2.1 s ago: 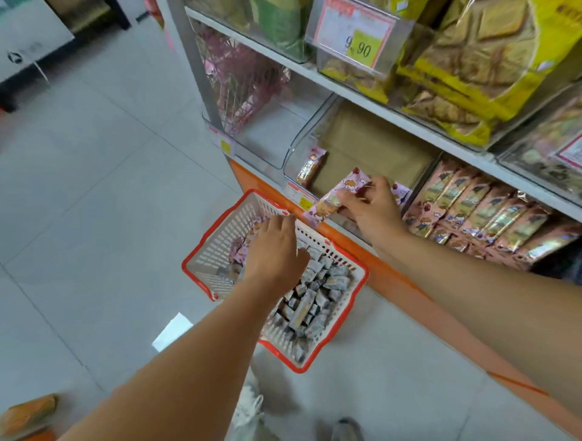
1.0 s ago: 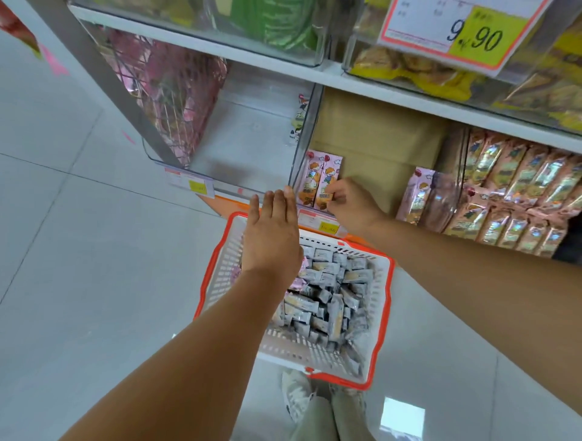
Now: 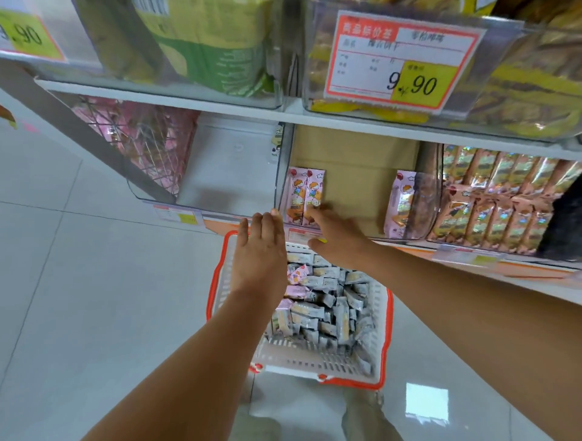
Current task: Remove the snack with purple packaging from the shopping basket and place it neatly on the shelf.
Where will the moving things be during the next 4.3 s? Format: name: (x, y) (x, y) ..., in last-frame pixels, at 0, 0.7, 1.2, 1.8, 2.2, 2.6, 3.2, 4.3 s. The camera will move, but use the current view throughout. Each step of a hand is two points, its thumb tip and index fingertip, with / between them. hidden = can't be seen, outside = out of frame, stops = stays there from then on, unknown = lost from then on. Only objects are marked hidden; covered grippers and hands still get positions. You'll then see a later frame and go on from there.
pink-purple wrapped snack bar: hidden hidden (280, 274) (283, 260) (296, 264) (299, 270) (344, 269) (330, 198)
left hand: (279, 254)/(273, 203) (240, 303)/(247, 263) (261, 291)/(263, 263) (264, 257)/(265, 247) (287, 274)/(284, 268) (296, 288)/(287, 280) (288, 284)/(296, 257) (275, 249)/(299, 222)
right hand: (307, 239)/(306, 211) (293, 281)/(286, 267) (284, 279)/(288, 266) (283, 268)/(286, 257) (297, 271)/(292, 255) (294, 275)/(300, 274) (338, 274)/(358, 269) (329, 216)/(331, 212)

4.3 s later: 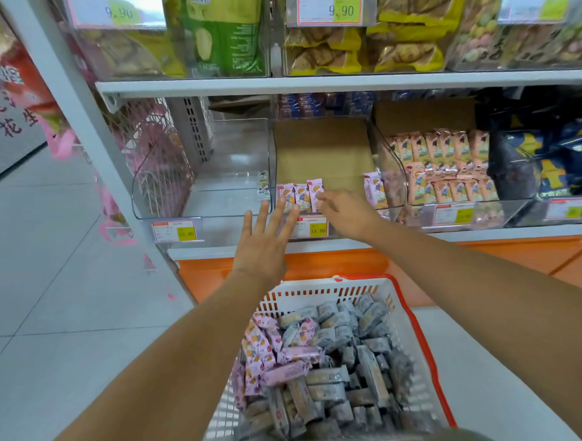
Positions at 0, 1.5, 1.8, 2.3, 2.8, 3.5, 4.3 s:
pink-purple wrapped snack bar: (285, 373) (288, 348) (287, 311) (314, 243) (343, 179) (332, 195) (330, 188)
left hand: (277, 251)/(295, 200) (282, 378)/(274, 363) (292, 337)/(280, 347) (326, 283)/(319, 261) (286, 247)/(298, 207) (286, 256)/(296, 211) (277, 351)/(272, 319)
right hand: (320, 201)/(321, 207) (285, 347)/(286, 331) (289, 305)/(299, 281) (319, 259)/(317, 240) (342, 180)/(345, 165) (347, 194)/(335, 191) (310, 333)/(310, 315)

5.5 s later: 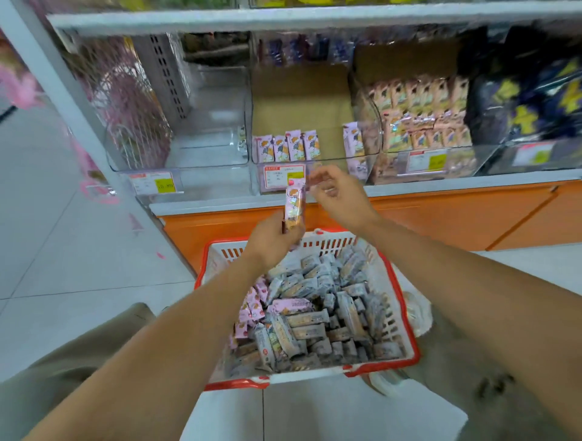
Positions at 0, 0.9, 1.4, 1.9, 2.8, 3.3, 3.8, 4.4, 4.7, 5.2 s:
pink-purple wrapped snack bar: (294, 204) (337, 135) (341, 151) stops
pink-purple wrapped snack bar: (291, 306) (291, 306) (291, 306) (291, 306) (291, 306) (292, 267) (311, 166) (324, 129) (326, 134) (325, 149)
left hand: (302, 225)/(297, 227) (352, 138)/(331, 149) (327, 152)/(323, 155) (319, 154)/(323, 150) (285, 311)/(283, 292) (291, 283)/(283, 290) (318, 182)/(311, 177) (330, 143)/(318, 145) (333, 145)/(317, 146) (320, 150)/(320, 131)
right hand: (313, 188)/(309, 180) (359, 150)/(379, 104) (361, 150)/(381, 102) (373, 163)/(379, 130) (326, 264)/(328, 231) (332, 257)/(331, 222) (362, 176)/(349, 152) (357, 152)/(361, 121) (358, 151)/(359, 124) (358, 152)/(358, 131)

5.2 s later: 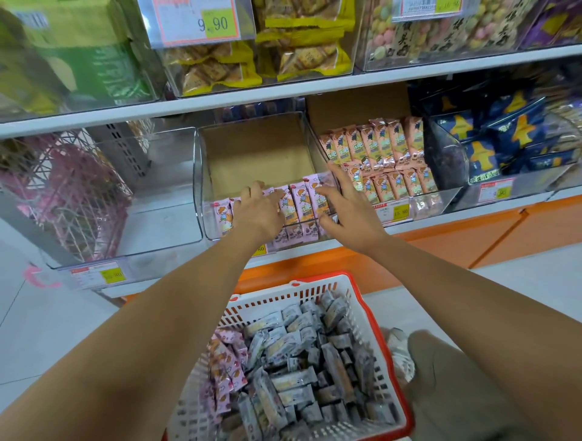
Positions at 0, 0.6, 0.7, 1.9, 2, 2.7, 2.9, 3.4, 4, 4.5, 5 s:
pink-purple wrapped snack bar: hidden hidden hidden (220, 342) (222, 343) (245, 317) (253, 282) (249, 183) (221, 172) (218, 172) (216, 175)
left hand: (281, 210)/(279, 188) (238, 325)/(240, 318) (229, 349)/(229, 340) (233, 348)/(205, 330) (230, 351)/(203, 332) (233, 330)/(234, 302) (233, 293)/(233, 268) (204, 214)/(188, 182) (204, 208)/(198, 179) (205, 208)/(197, 177) (169, 255)/(170, 229)
right hand: (318, 212)/(317, 188) (291, 303)/(283, 276) (285, 313)/(282, 282) (284, 317)/(280, 287) (283, 316)/(280, 286) (243, 331)/(233, 293) (256, 291)/(246, 258) (257, 193)/(261, 174) (231, 171)/(224, 168) (234, 179)/(217, 164) (211, 207)/(200, 213)

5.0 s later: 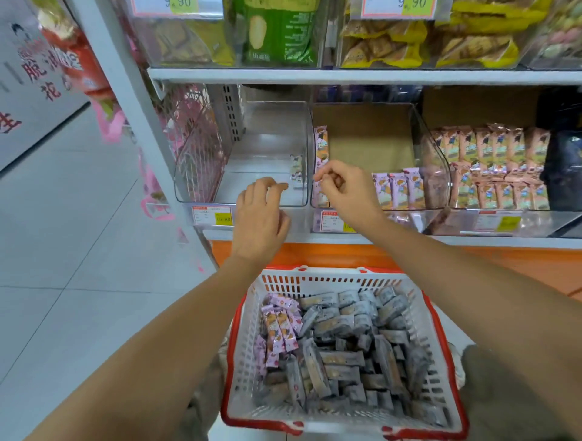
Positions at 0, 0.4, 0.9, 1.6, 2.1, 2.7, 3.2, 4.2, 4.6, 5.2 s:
pink-purple wrapped snack bar: (284, 302) (284, 302) (279, 300) (306, 292) (352, 224) (351, 140) (336, 148) stops
pink-purple wrapped snack bar: (273, 329) (273, 329) (273, 329) (273, 329) (273, 329) (273, 329) (273, 329) (273, 329) (268, 331) (310, 284)
left hand: (280, 212)/(282, 189) (252, 320)/(239, 295) (255, 314)/(240, 293) (289, 296)/(281, 276) (353, 248)/(336, 234) (325, 191)/(306, 158) (324, 194)/(307, 159) (247, 316)/(237, 295) (243, 311)/(239, 297) (306, 296)/(300, 294)
right hand: (326, 176)/(315, 180) (299, 302)/(303, 305) (278, 305)/(286, 295) (320, 297)/(305, 284) (348, 215)/(368, 198) (349, 132)/(370, 124) (335, 149)/(340, 132) (277, 335)/(285, 337) (270, 343)/(284, 328) (319, 287)/(307, 266)

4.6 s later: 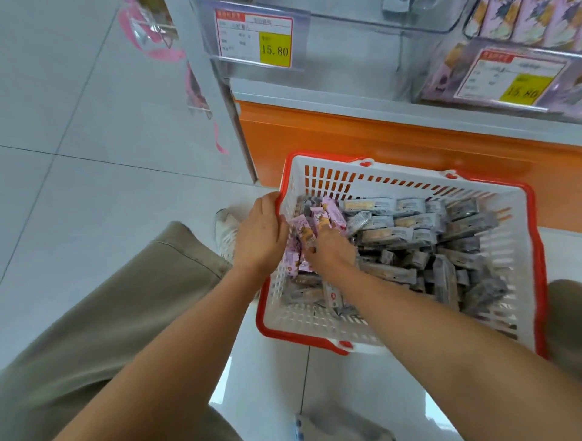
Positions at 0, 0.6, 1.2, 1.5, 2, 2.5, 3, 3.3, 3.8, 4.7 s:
pink-purple wrapped snack bar: (305, 233) (396, 187) outside outside outside outside stops
pink-purple wrapped snack bar: (322, 221) (322, 221) (322, 221) (322, 221) (322, 221) (322, 221) (322, 221) (323, 231) (323, 230) (558, 64)
left hand: (283, 210)/(277, 191) (396, 207)/(380, 202) outside (532, 1)/outside (520, 14)/outside (476, 30)/outside (295, 211)/(280, 183) (291, 224)/(276, 195) (287, 216)/(275, 195) outside
right hand: (307, 247)/(323, 232) (417, 195)/(405, 161) outside outside outside outside (353, 216)/(358, 226) (327, 246)/(342, 253) (333, 243)/(337, 224) outside

